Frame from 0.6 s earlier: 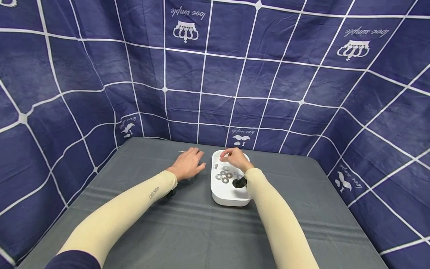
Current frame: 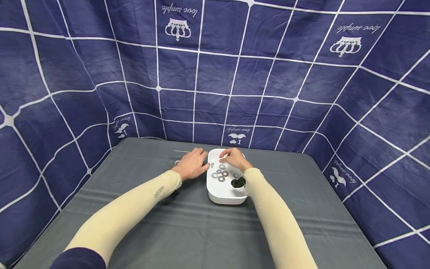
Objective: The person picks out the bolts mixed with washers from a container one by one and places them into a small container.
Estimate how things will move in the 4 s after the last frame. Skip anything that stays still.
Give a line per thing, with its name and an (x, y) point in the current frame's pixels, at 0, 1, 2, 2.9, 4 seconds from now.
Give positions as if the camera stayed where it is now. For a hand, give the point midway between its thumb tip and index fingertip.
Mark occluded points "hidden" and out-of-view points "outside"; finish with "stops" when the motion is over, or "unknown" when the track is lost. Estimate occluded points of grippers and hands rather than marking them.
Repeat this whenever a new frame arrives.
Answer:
right hand: (217, 161) (215, 162) (210, 166) (209, 167) (211, 169)

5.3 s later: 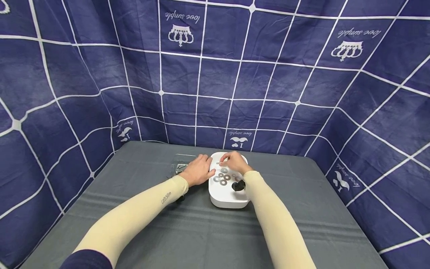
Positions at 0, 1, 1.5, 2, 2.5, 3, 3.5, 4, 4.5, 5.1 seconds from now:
small silver bolt: (218, 164) (218, 159) (216, 157) (210, 155) (204, 154) (196, 155) (190, 157) (187, 158) (184, 159) (184, 161)
left hand: (209, 166) (208, 164) (202, 159) (192, 158) (185, 158) (178, 159) (174, 160) stops
right hand: (218, 165) (218, 160) (215, 158) (209, 156) (202, 155) (195, 156) (190, 158) (186, 159) (182, 160) (181, 159)

